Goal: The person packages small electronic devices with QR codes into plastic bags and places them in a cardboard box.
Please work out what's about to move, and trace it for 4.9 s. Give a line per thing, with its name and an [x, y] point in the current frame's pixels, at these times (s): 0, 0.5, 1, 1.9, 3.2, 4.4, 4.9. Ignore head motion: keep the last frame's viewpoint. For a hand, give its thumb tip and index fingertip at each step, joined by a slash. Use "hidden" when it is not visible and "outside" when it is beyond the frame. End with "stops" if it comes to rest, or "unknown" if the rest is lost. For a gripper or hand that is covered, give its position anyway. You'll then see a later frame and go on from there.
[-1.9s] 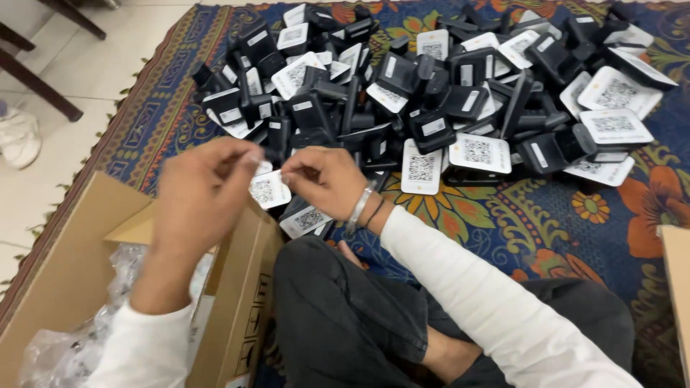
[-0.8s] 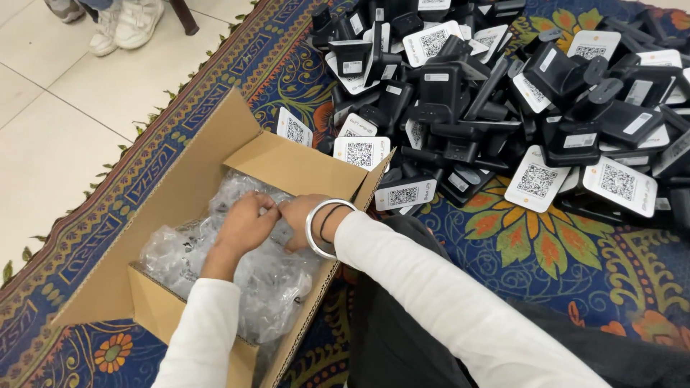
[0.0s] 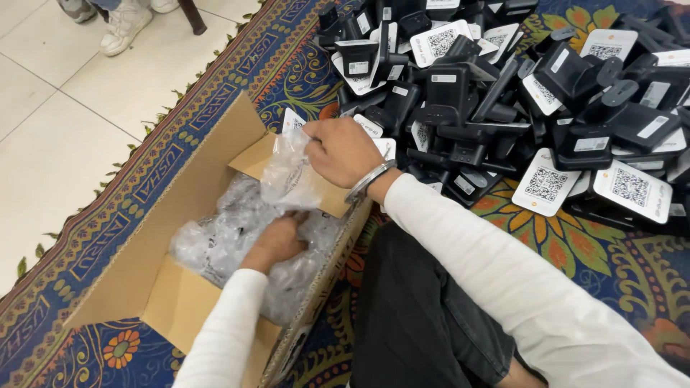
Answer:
clear plastic bag: [291, 172] [309, 132] [343, 155] [624, 239] [582, 264] [574, 234] [607, 194]
left hand: [304, 246]/[306, 214] [310, 276]/[289, 202] [281, 240]/[295, 250] [569, 225]/[573, 216] [557, 274]/[552, 264] [568, 223]/[567, 215] [565, 195]/[567, 188]
right hand: [314, 146]/[313, 149] [350, 127]/[336, 125] [380, 156]/[373, 173] outside/[679, 234] [630, 272]/[637, 268] [620, 253]/[617, 239] [679, 237]/[662, 246]

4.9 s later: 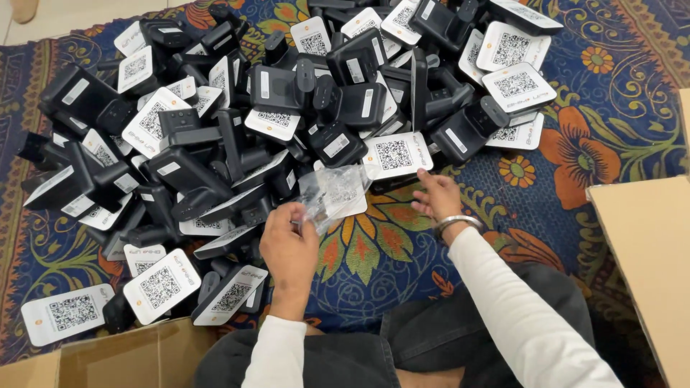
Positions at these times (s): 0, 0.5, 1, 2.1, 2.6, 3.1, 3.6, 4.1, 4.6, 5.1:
clear plastic bag: [333, 194] [365, 231] [357, 232] [349, 216] [314, 271] [317, 251] [364, 211] [376, 220] [372, 219] [353, 232]
black device with white QR code face: [396, 157] [393, 173] [409, 177] [405, 236] [362, 278] [375, 240] [380, 240] [383, 242] [386, 246] [385, 254]
left hand: [306, 216]/[302, 210] [357, 236]/[348, 239] [342, 232]/[337, 224] [382, 261]/[379, 252] [386, 261]/[385, 252] [397, 265]/[396, 256] [393, 277]/[387, 274] [376, 266]/[369, 257] [384, 263]/[382, 258] [367, 277]/[360, 269]
right hand: [421, 170]/[425, 177] [413, 184]/[414, 182] [434, 188]/[416, 182] [430, 245]/[407, 241] [384, 288]/[386, 251] [398, 267]/[406, 228] [405, 255]/[400, 235] [411, 244]/[385, 248] [416, 239]/[385, 251] [409, 243]/[379, 263]

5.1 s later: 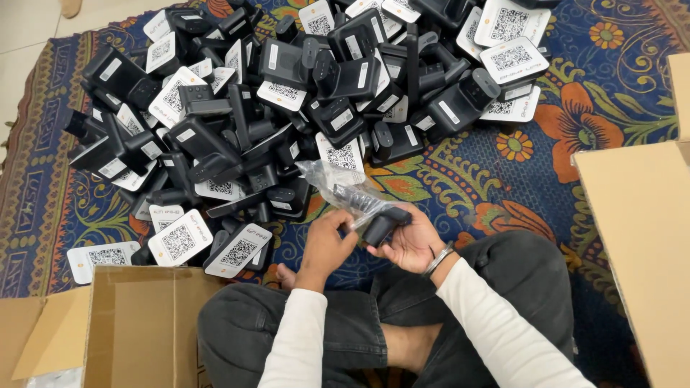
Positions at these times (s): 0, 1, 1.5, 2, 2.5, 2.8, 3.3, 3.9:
clear plastic bag: [343, 191] [439, 161] [393, 182] [370, 193] [372, 197] [363, 197] [351, 202] [345, 207]
black device with white QR code face: [373, 212] [441, 173] [398, 196] [382, 200] [378, 200] [368, 198] [349, 201] [343, 205]
left hand: [354, 232]/[348, 225] [420, 174]/[418, 183] [382, 202]/[379, 199] [383, 227]/[371, 216] [375, 216]/[369, 217] [386, 228]/[382, 228] [361, 224]/[357, 220] [345, 213]/[349, 213]
right hand: [395, 202]/[367, 221] [462, 185]/[466, 188] [421, 195]/[434, 190] [410, 195]/[388, 202] [403, 200]/[383, 202] [404, 201]/[397, 202] [379, 211]/[380, 207] [351, 223]/[369, 185]

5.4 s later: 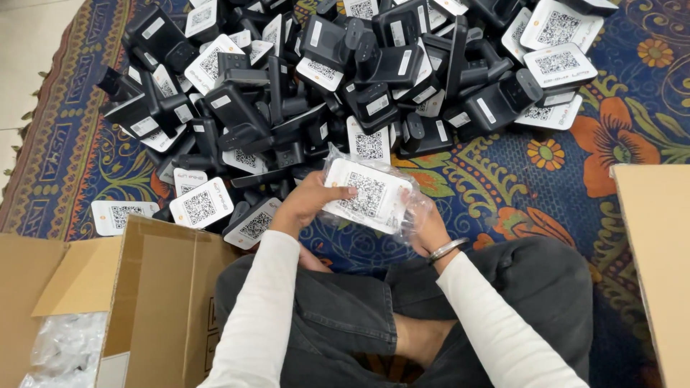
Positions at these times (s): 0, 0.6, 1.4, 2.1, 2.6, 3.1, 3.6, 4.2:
clear plastic bag: [370, 195] [368, 183] [369, 198] [378, 190] [373, 173] [391, 206] [396, 228] [415, 186]
black device with white QR code face: [367, 195] [365, 183] [366, 201] [360, 191] [355, 179] [384, 221] [396, 231] [415, 179]
left hand: [354, 194]/[354, 187] [345, 174]/[348, 168] [363, 186]/[358, 185] [345, 182]/[342, 176] [341, 175]/[336, 171] [336, 168]/[347, 173] [362, 192]/[368, 194] [360, 161]/[376, 161]
right hand: [404, 195]/[395, 195] [416, 192]/[409, 186] [394, 206]/[397, 204] [441, 173]/[439, 179] [465, 184]/[436, 193] [413, 177]/[405, 178] [414, 181]/[409, 195] [442, 178]/[430, 164]

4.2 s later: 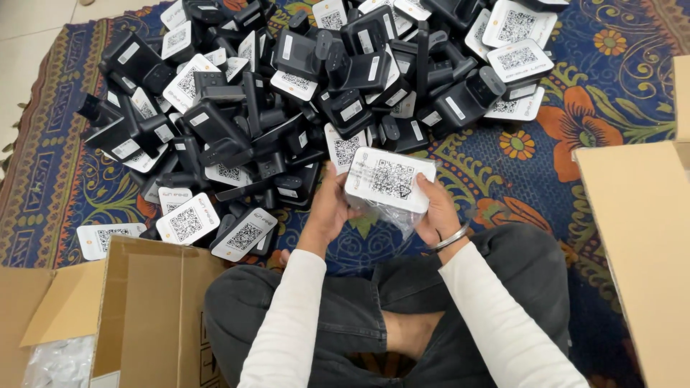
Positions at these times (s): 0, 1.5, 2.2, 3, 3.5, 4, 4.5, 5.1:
clear plastic bag: [390, 189] outside [681, 288] outside [689, 265] outside hidden hidden
black device with white QR code face: [390, 182] outside [678, 295] outside [686, 269] outside hidden hidden
left hand: [339, 169]/[355, 169] outside [684, 253]/outside [680, 255]/[681, 246] [676, 249]/[679, 241] [489, 148]/[482, 160] [280, 171]/[288, 181] outside
right hand: [417, 180]/[405, 168] outside [684, 306]/outside [658, 290]/outside [664, 279]/outside [611, 160]/[607, 151] [343, 185]/[337, 182] [16, 277]/[9, 277]

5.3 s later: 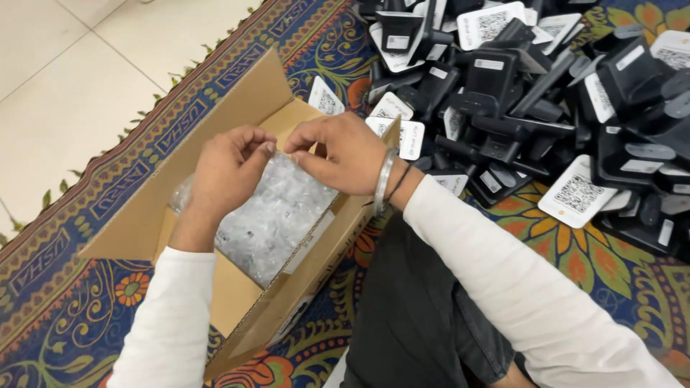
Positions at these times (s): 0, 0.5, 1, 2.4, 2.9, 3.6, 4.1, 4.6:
clear plastic bag: hidden hidden [254, 131] [609, 291] [571, 276] [568, 239] [573, 252] [571, 240]
left hand: [272, 143]/[273, 145] [213, 190]/[204, 170] [266, 132]/[236, 103] [579, 238]/[583, 247] [566, 288]/[588, 264] [555, 246]/[552, 241] [551, 232]/[553, 224] [568, 254]/[576, 245]
right hand: [295, 157]/[290, 151] [275, 234]/[271, 211] [274, 157]/[277, 151] [681, 296]/[678, 291] [621, 231]/[617, 225] [591, 253]/[617, 247] [619, 261]/[661, 267] [563, 258]/[566, 240]

